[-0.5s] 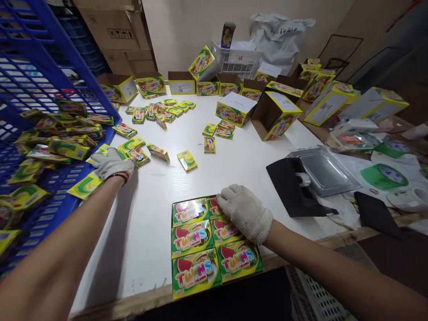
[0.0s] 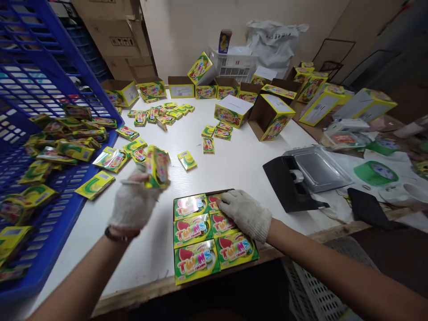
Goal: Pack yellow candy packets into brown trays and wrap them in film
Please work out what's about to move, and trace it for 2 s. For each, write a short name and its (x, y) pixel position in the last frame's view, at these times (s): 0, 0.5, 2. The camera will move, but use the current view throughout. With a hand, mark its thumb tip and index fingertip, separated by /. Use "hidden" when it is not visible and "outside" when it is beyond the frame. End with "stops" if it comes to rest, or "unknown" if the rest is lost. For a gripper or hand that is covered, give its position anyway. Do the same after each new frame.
small stack of yellow candy packets: (157, 167) (222, 195) (224, 203)
yellow candy packet: (95, 185) (95, 185) (222, 183)
left hand: (150, 170)/(152, 162) (197, 191)/(201, 187) (212, 184)/(214, 180)
right hand: (226, 211)/(219, 206) (229, 190)/(217, 184) (231, 179)/(225, 164)

